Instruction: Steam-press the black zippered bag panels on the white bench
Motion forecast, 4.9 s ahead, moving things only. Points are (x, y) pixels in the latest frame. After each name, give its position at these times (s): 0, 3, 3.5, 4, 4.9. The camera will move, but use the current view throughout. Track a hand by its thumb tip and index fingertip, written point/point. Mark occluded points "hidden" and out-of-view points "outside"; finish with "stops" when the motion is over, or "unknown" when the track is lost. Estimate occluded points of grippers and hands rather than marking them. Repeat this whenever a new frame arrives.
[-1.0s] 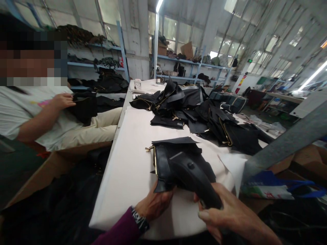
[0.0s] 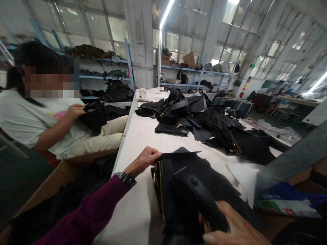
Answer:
black handheld steam iron: (197, 192) (230, 223) hidden hidden (215, 158)
black zippered bag panel: (186, 178) (172, 174) (181, 180) (175, 177) (174, 176)
left hand: (165, 153)/(160, 162) (188, 190)/(189, 182) (184, 182)/(185, 183) (166, 151)/(166, 147) (159, 145)/(157, 150)
right hand: (206, 235)/(202, 222) outside unknown

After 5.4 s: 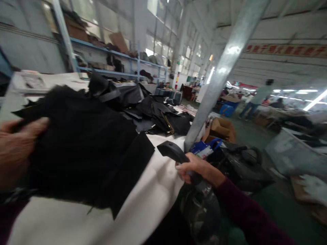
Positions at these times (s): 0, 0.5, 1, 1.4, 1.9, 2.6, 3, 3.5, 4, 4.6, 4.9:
black handheld steam iron: (176, 155) (204, 169) (183, 196) (176, 197) (161, 194) (180, 183) (169, 193) (173, 169) (187, 172) (194, 176) (185, 182)
black zippered bag panel: (117, 184) (119, 188) (122, 194) (120, 190) (117, 187) (131, 187) (127, 188) (134, 189) (135, 184) (110, 130) (121, 120)
right hand: (177, 168)/(183, 172) (205, 188)/(207, 189) (194, 233)/(192, 225) (181, 233)/(184, 226) (165, 223)/(168, 219) (184, 210)/(185, 208) (174, 231)/(175, 221) (172, 197)/(175, 196) (189, 192)/(190, 190) (198, 200)/(195, 199) unknown

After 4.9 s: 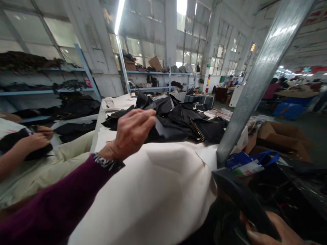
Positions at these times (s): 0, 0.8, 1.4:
black handheld steam iron: (215, 195) (172, 210) (141, 201)
black zippered bag panel: (156, 128) (159, 175) (154, 174)
left hand: (151, 122)/(155, 121) (128, 205)/(132, 199) (125, 210)/(131, 196)

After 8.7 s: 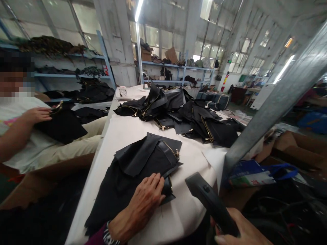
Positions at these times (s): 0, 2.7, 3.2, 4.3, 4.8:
black handheld steam iron: (208, 199) hidden (172, 123) (159, 155) (175, 145)
black zippered bag panel: (135, 174) (140, 157) (147, 156) (140, 167) (145, 169)
left hand: (159, 193)/(162, 180) (145, 132)/(150, 132) (148, 135)/(155, 129) (153, 137)/(160, 132) (143, 132)/(147, 129)

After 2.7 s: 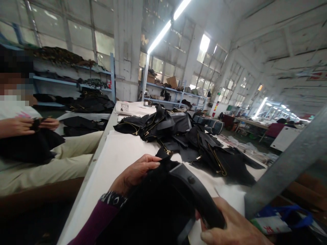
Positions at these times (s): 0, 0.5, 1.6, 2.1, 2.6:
black handheld steam iron: hidden (204, 161) (186, 205) (212, 193) outside
black zippered bag panel: (156, 204) (164, 202) (151, 218) (154, 219) (152, 227)
left hand: (164, 166)/(167, 165) (166, 169)/(172, 160) (170, 171)/(176, 164) (155, 161)/(158, 157) (150, 196)/(155, 186)

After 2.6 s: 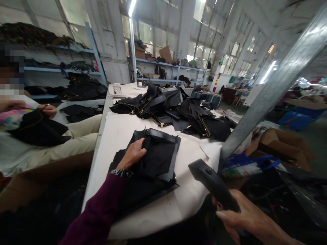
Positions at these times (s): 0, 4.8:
left hand: (145, 150)/(148, 144) (129, 140)/(125, 146)

